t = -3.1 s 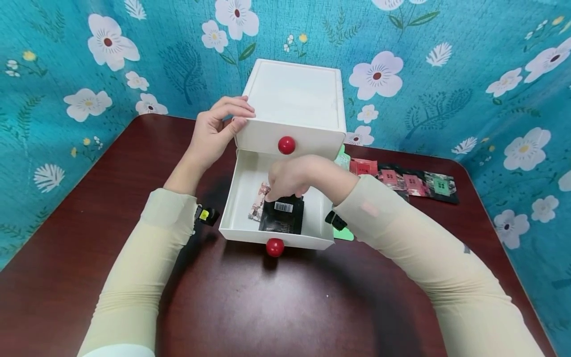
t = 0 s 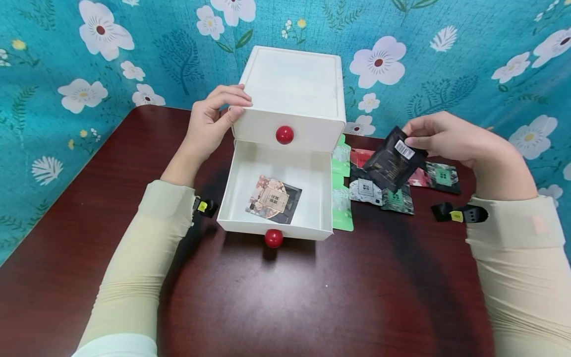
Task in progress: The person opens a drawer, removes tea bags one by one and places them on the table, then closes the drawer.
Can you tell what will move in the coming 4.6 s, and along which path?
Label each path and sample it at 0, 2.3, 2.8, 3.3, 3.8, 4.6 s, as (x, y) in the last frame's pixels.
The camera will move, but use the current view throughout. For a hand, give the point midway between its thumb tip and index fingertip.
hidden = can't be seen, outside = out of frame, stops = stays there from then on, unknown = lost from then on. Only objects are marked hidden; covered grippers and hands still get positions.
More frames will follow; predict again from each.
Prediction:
black tea bag with barcode: (394, 160) hidden (430, 202) stops

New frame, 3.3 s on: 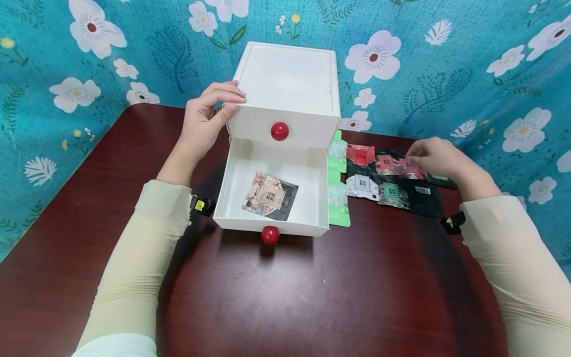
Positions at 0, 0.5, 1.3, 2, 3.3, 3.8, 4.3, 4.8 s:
peach and black patterned tea bag: (270, 196) (270, 196) (270, 196) (270, 196) (260, 203) (259, 204) (261, 199) (275, 181)
right hand: (412, 158) (370, 135) (292, 163) (277, 174) (268, 191) (269, 193) (272, 186) (284, 168)

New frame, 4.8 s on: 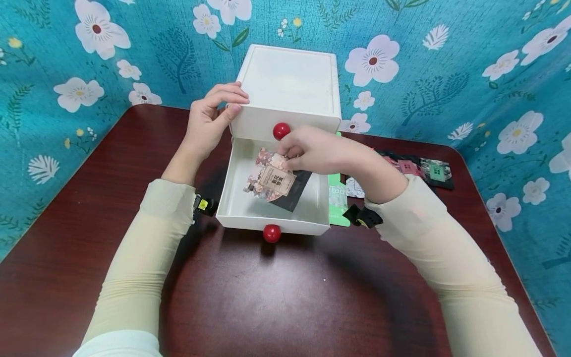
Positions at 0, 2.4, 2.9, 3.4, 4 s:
peach and black patterned tea bag: (277, 180) hidden hidden (460, 206) (460, 206)

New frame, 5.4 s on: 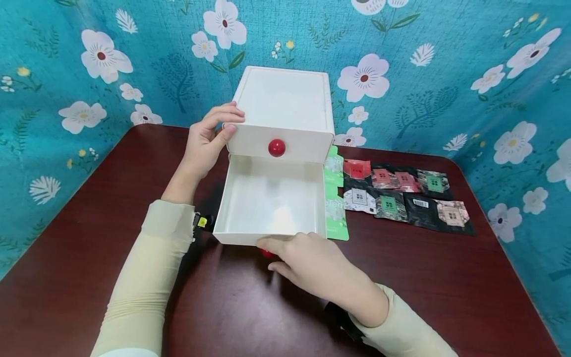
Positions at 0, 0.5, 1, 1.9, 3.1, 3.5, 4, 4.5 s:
white drawer with red knob: (270, 221) (272, 203) (273, 182) (274, 169) stops
white drawer with red knob: hidden hidden hidden (269, 186) (268, 186) (268, 186) (270, 191) (273, 208)
right hand: (268, 258) (269, 231) (270, 200) (274, 177) (277, 193) (275, 190) (272, 196) (262, 233)

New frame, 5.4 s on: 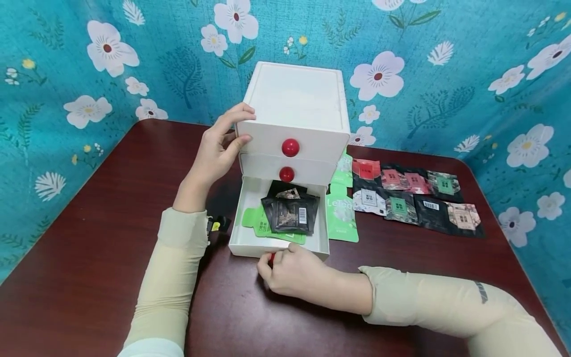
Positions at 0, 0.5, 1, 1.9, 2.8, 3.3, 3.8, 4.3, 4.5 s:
green LeTea pouch: (264, 224) (264, 224) (264, 224) (263, 234) (271, 212) (283, 190) (340, 182) (362, 230) (352, 252)
right hand: (273, 261) (260, 213) (260, 211) (274, 220) (270, 201) (291, 174) (359, 163) (379, 203) (363, 222)

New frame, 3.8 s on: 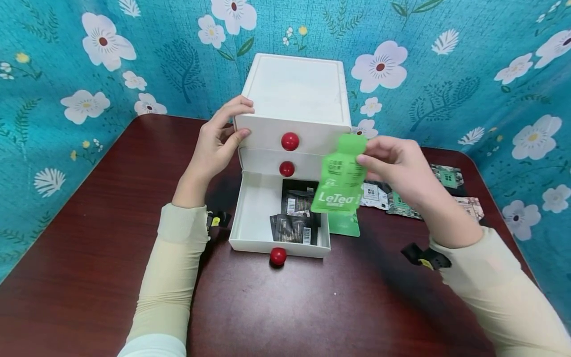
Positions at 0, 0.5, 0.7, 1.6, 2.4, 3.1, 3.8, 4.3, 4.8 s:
green LeTea pouch: (341, 177) (363, 225) (353, 247) (346, 263) stops
black tea bag with barcode: (296, 230) (296, 230) (296, 230) (296, 230) (296, 230) (296, 229) (297, 230) (294, 221) (304, 198)
right hand: (360, 157) (381, 198) (365, 217) (355, 217) (298, 203) (292, 218) (300, 219) (299, 210) (311, 189)

